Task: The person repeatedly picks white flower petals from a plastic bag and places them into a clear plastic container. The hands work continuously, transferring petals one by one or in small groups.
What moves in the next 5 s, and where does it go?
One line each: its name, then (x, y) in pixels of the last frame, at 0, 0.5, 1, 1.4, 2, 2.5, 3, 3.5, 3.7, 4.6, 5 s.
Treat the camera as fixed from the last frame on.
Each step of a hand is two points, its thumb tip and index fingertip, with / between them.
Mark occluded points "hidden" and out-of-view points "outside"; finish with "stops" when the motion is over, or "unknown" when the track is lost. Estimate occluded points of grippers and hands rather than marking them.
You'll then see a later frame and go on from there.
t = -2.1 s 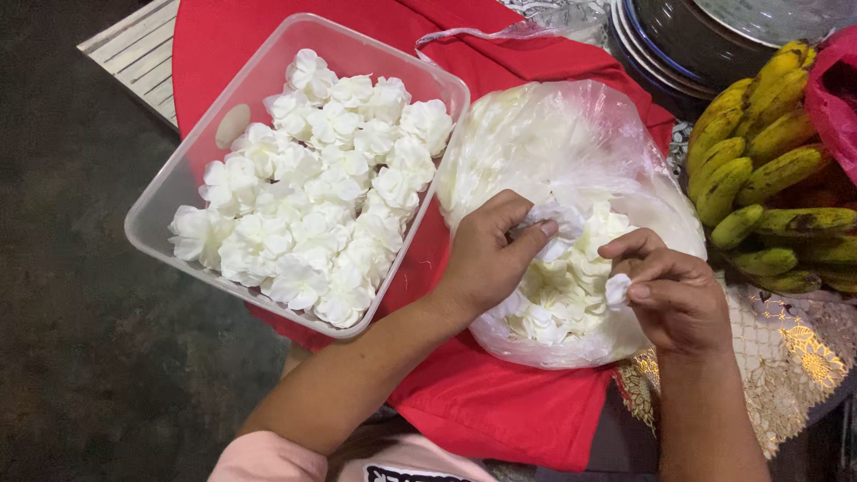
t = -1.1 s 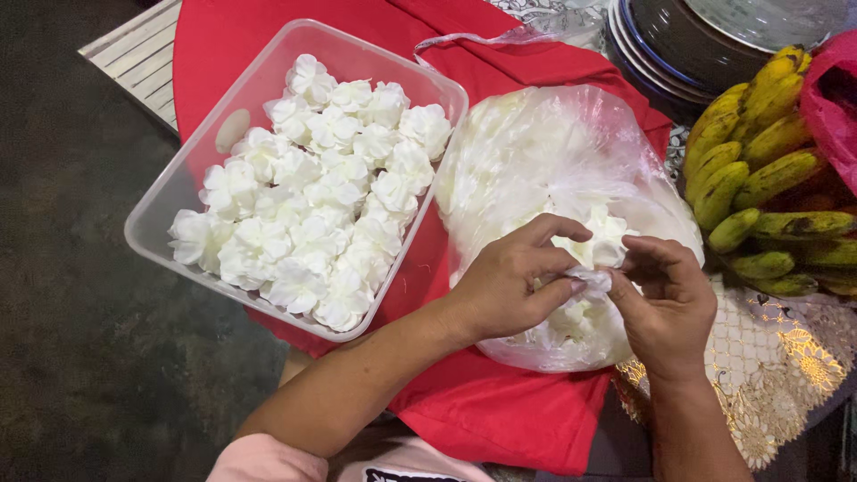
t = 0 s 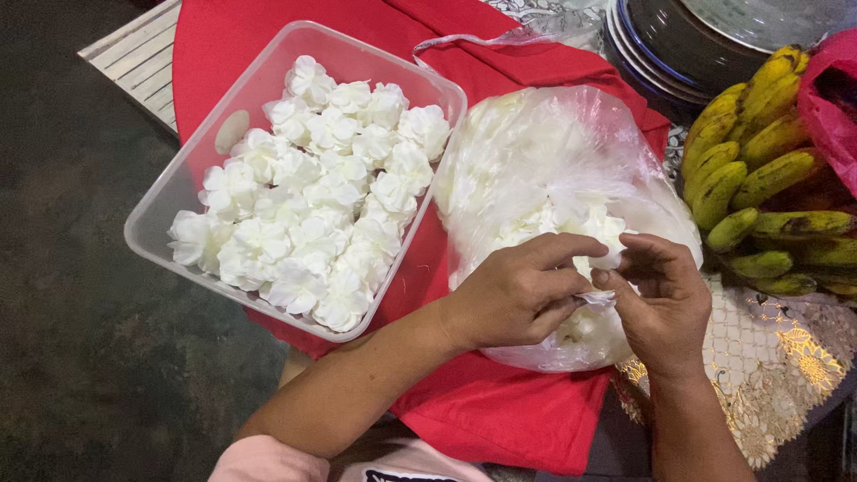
white fabric flower: (596, 292) (596, 294) (594, 287) (596, 290) (598, 290) (598, 307) (596, 301) (596, 300) (599, 298) (582, 283) (562, 270)
left hand: (572, 304)/(590, 289) (578, 306)/(580, 294) (574, 302)/(588, 288) (576, 308)/(589, 292) (573, 310)/(583, 299) (571, 318)/(600, 303) (570, 310)/(580, 308) (573, 316)/(584, 310) (570, 311)/(585, 308) (569, 287)/(565, 277) (555, 275)/(546, 274)
right hand: (600, 276)/(628, 241) (597, 280)/(619, 248) (608, 276)/(623, 250) (601, 280)/(623, 252) (621, 275)/(635, 263) (612, 277)/(601, 269) (637, 273)/(611, 267) (620, 294)/(609, 260) (606, 297)/(601, 262) (605, 282)/(614, 265) (594, 268)/(604, 272)

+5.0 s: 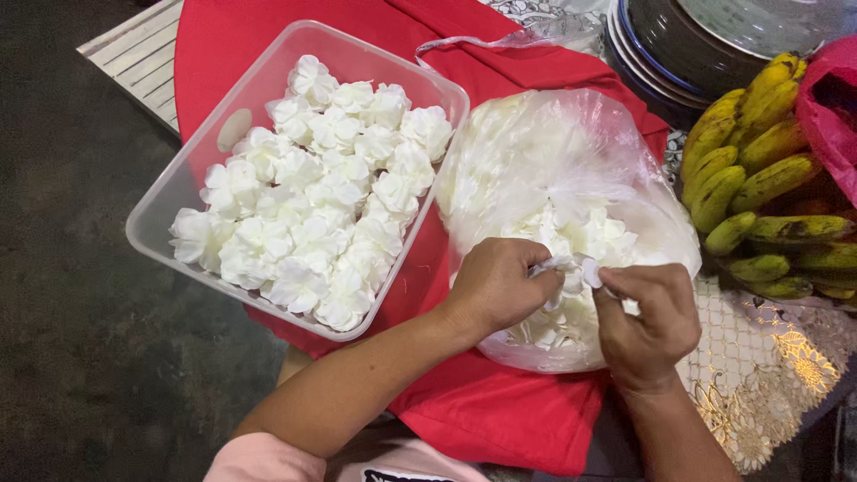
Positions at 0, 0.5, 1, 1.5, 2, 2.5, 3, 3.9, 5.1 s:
white fabric flower: (564, 272) (560, 258) (570, 267) (559, 260) (558, 255) (561, 257) (560, 259) (572, 253) (582, 275)
left hand: (557, 276)/(548, 276) (549, 261)/(554, 266) (555, 270)/(546, 273) (553, 264)/(547, 276) (556, 255)/(552, 266) (550, 250)/(554, 260) (558, 247)/(558, 265) (567, 267)/(552, 269) (574, 276)/(554, 287)
right hand: (595, 270)/(606, 274) (548, 288)/(554, 279) (619, 263)/(626, 263) (558, 293)/(556, 287) (547, 300)/(545, 284) (545, 292)/(548, 278) (549, 291)/(553, 276) (566, 280)/(584, 264) (599, 287)/(626, 239)

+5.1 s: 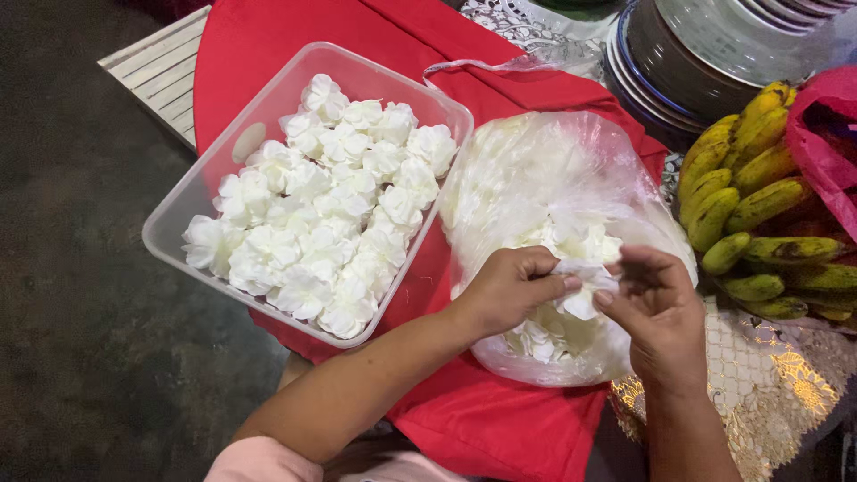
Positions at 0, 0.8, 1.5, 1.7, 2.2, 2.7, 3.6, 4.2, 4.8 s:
white fabric flower: (584, 285) (578, 276) (555, 237) stops
left hand: (576, 286)/(556, 296) (572, 274)/(553, 289) (546, 231)/(544, 248) (541, 230)/(548, 239) (543, 229)/(546, 244) (543, 229)/(546, 244) (546, 232)/(547, 246) (548, 231)/(542, 253) (545, 233)/(547, 248)
right hand: (601, 297)/(627, 251) (583, 294)/(612, 247) (550, 308)/(554, 296) (529, 317)/(531, 288) (585, 281)/(581, 279) (538, 331)/(540, 298) (545, 320)/(536, 302) (585, 278)/(595, 256) (535, 313)/(523, 284)

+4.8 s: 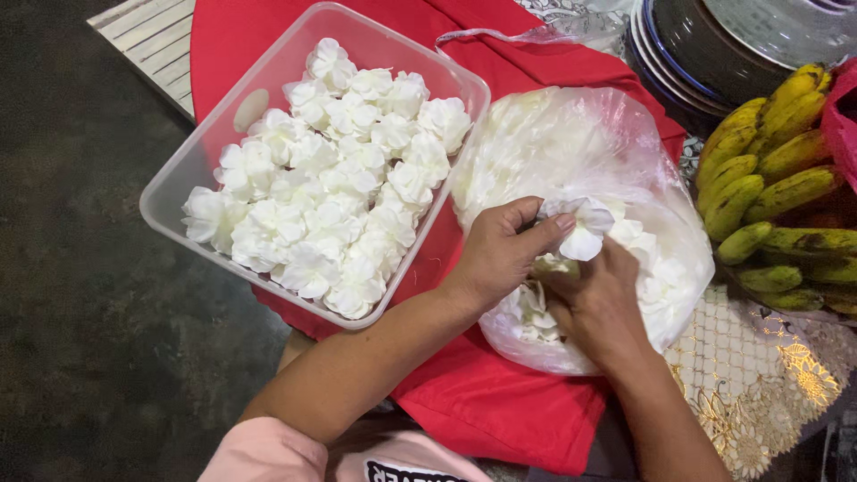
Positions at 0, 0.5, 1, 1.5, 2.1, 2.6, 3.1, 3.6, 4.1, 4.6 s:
right hand: (548, 303)/(537, 273) (567, 289)/(575, 273) (556, 293)/(567, 273) (620, 283)/(617, 274) (576, 293)/(587, 283) (620, 266)/(633, 239) (559, 325)/(565, 291) (591, 280)/(594, 268) (632, 254)/(635, 244) (526, 318)/(525, 293)

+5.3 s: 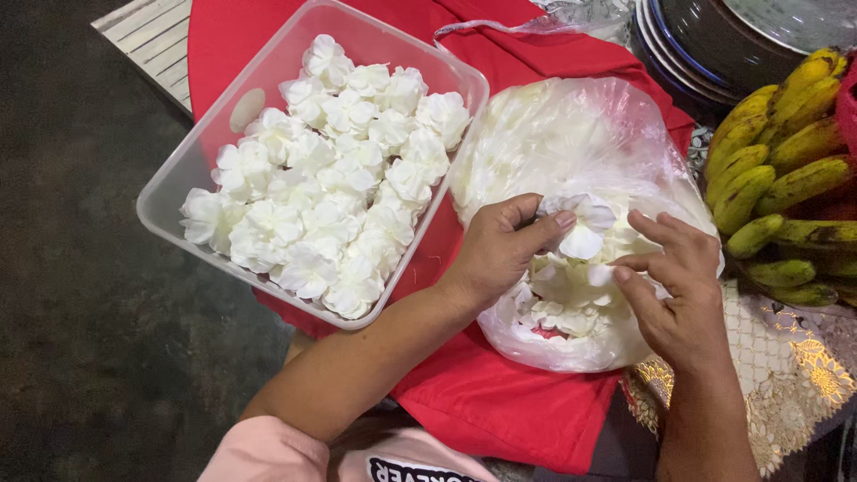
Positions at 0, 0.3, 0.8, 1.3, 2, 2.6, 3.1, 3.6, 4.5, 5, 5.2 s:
white fabric flower: (581, 224) (581, 224) (581, 225) (580, 222) (576, 220) (575, 220) (561, 209) (570, 214) (567, 214) (587, 245) (590, 250)
white fabric petal: hidden hidden hidden hidden hidden hidden hidden hidden (626, 268) (611, 326) (588, 276)
left hand: (566, 218)/(559, 240) (568, 216)/(563, 237) (568, 216)/(560, 239) (567, 216)/(558, 240) (563, 214)/(553, 239) (563, 213)/(549, 239) (548, 206)/(541, 222) (557, 211)/(554, 224) (556, 209)/(550, 229) (580, 243)/(559, 259) (577, 258)/(571, 256)
right hand: (616, 275)/(615, 263) (581, 293)/(590, 281) (582, 278)/(583, 266) (609, 276)/(623, 269) (598, 249)/(619, 232) (614, 245)/(618, 239) (618, 248)/(629, 246) (552, 282)/(575, 252) (619, 283)/(642, 282) (608, 343)/(610, 329) (598, 289)/(607, 272)

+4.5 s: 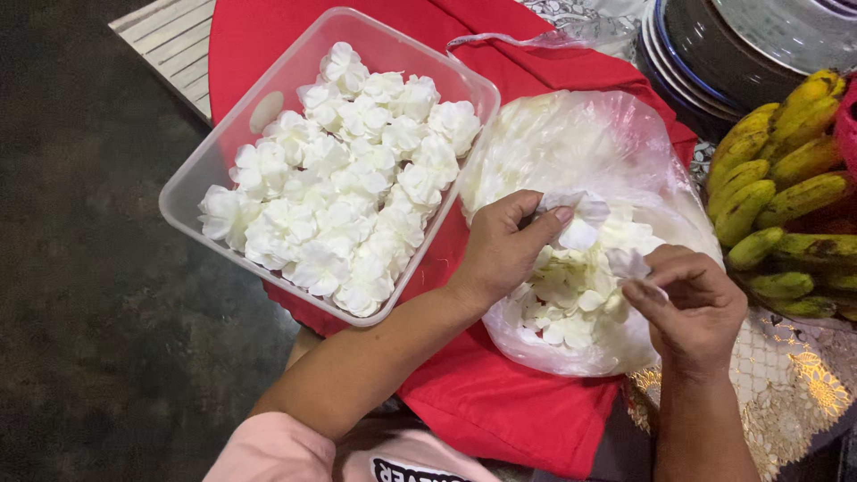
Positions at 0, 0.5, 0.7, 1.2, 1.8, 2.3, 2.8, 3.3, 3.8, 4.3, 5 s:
white fabric flower: (576, 218) (595, 249) (598, 254) (605, 263) (610, 265) (585, 228) (583, 223) stops
white fabric petal: (632, 272) (617, 328) (595, 279) hidden hidden hidden hidden hidden hidden hidden hidden
left hand: (565, 213)/(559, 233) (588, 247)/(566, 262) (585, 262)/(578, 259) (592, 264)/(600, 272) (602, 285)/(608, 281) (570, 226)/(575, 223) (571, 217)/(575, 226) (568, 211)/(559, 237) (566, 210)/(561, 231) (567, 211)/(556, 236) (568, 213)/(555, 237)
right hand: (625, 286)/(648, 286) (615, 345)/(616, 331) (604, 292)/(613, 276) (602, 280)/(640, 216) (609, 277)/(655, 223) (556, 307)/(556, 286) (534, 287)/(535, 269) (608, 270)/(621, 259) (540, 325)/(532, 302) (615, 266)/(611, 265) (532, 340)/(516, 315)

